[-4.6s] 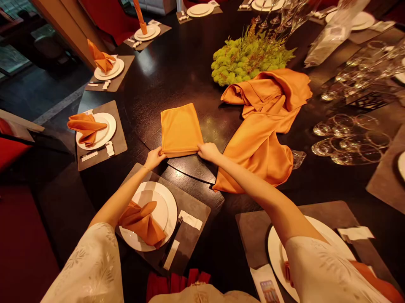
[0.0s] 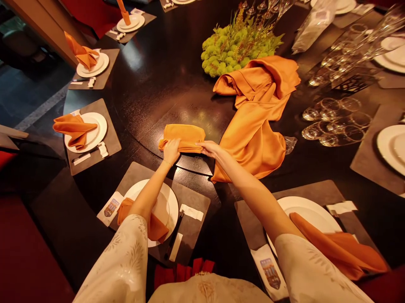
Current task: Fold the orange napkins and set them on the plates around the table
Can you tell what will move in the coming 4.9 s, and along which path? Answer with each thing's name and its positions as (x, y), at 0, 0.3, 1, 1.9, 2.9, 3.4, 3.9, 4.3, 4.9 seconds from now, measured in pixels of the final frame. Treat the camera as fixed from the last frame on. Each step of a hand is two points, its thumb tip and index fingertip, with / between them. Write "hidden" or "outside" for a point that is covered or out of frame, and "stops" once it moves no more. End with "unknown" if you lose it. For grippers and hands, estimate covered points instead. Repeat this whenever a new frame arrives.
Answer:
orange cloth napkin: (184, 138) (184, 137) (187, 140) (185, 158) (178, 150) (179, 148) (178, 167) (272, 221) outside
left hand: (177, 149)/(181, 139) (171, 135)/(174, 134) (178, 144)/(183, 140) (176, 156)/(177, 155) (170, 149)/(174, 145) (176, 165)/(181, 155) (175, 172)/(170, 153) (251, 225)/(234, 193) outside
right hand: (194, 144)/(196, 143) (189, 146)/(189, 146) (187, 144)/(187, 146) (196, 167)/(194, 171) (178, 144)/(182, 148) (179, 144)/(179, 140) unknown

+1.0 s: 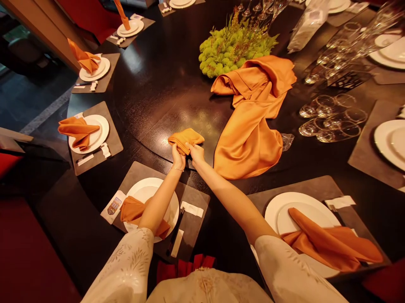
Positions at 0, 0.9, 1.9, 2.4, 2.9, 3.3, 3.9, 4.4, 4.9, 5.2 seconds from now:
orange cloth napkin: (186, 139) (185, 156) (177, 148) (178, 147) (178, 164) (263, 208) outside outside outside outside
left hand: (177, 143)/(182, 139) (176, 154)/(177, 154) (170, 148)/(173, 144) (176, 163)/(180, 153) (175, 168)/(170, 151) (243, 212)/(229, 185) outside outside outside outside
right hand: (186, 143)/(186, 145) (195, 164)/(194, 168) (178, 143)/(182, 147) (178, 143)/(179, 139) unknown

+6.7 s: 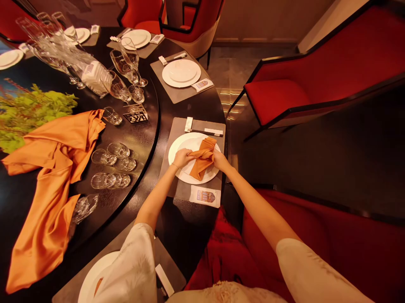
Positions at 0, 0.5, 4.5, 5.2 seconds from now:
orange cloth napkin: (43, 227) (43, 227) outside outside
left hand: (196, 156)/(190, 158) (200, 155)/(193, 156) outside outside

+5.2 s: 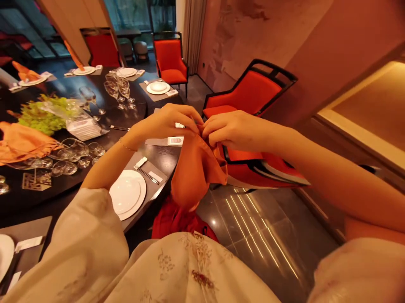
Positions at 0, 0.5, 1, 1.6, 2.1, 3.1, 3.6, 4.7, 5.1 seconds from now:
orange cloth napkin: (196, 164) (195, 83) (132, 169) outside (120, 168) (113, 88) (125, 110) (127, 111) (129, 115)
left hand: (197, 133)/(200, 136) (181, 57)/(182, 62) (114, 122)/(122, 122) outside (76, 142)/(91, 135) (110, 102)/(112, 103) (132, 127)/(133, 129) (131, 127)/(129, 127) (144, 130)/(141, 129)
right hand: (212, 135)/(211, 149) (220, 68)/(220, 71) (162, 195)/(185, 192) unknown

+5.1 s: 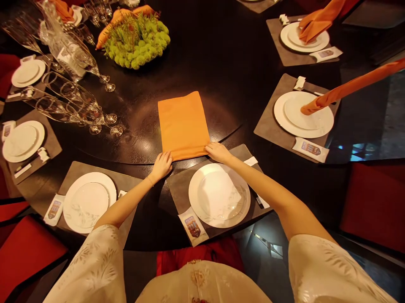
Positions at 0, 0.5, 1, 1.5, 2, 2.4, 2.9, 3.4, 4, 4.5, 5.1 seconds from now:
orange cloth napkin: (184, 126) (181, 125) (181, 120) (181, 131) (179, 133) (179, 137) (178, 133) (178, 133) (176, 138) (164, 139) (161, 141)
left hand: (172, 164)/(173, 158) (164, 149)/(161, 145) (161, 138)/(160, 137) (160, 151)/(158, 148) (165, 160)/(168, 152) (163, 163)/(166, 158) (159, 146)/(156, 145) (162, 146)/(161, 143) (154, 143)/(152, 141) unknown
right hand: (208, 153)/(206, 152) (206, 141)/(207, 136) (207, 128)/(208, 131) (204, 146)/(202, 145) (201, 153)/(198, 148) (204, 146)/(202, 143) (200, 139)/(204, 134) (199, 139)/(201, 137) (197, 139)/(202, 139) (171, 141)/(173, 132) (161, 138)/(159, 140)

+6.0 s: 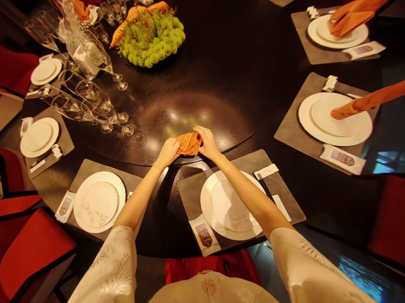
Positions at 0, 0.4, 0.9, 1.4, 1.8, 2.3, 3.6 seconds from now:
orange cloth napkin: (189, 144) (186, 151) (182, 149) (187, 149) (187, 169) (226, 194) (240, 215)
left hand: (182, 151)/(181, 148) (185, 161)/(182, 158) (174, 147)/(176, 143) (178, 169)/(185, 160) (185, 175)/(179, 157) (225, 197)/(232, 193) (234, 204)/(236, 203)
right hand: (194, 146)/(191, 135) (191, 163)/(190, 159) (188, 150)/(190, 152) (191, 145)/(193, 140) (188, 172)/(185, 160) (223, 210)/(233, 204) (281, 240)/(275, 232)

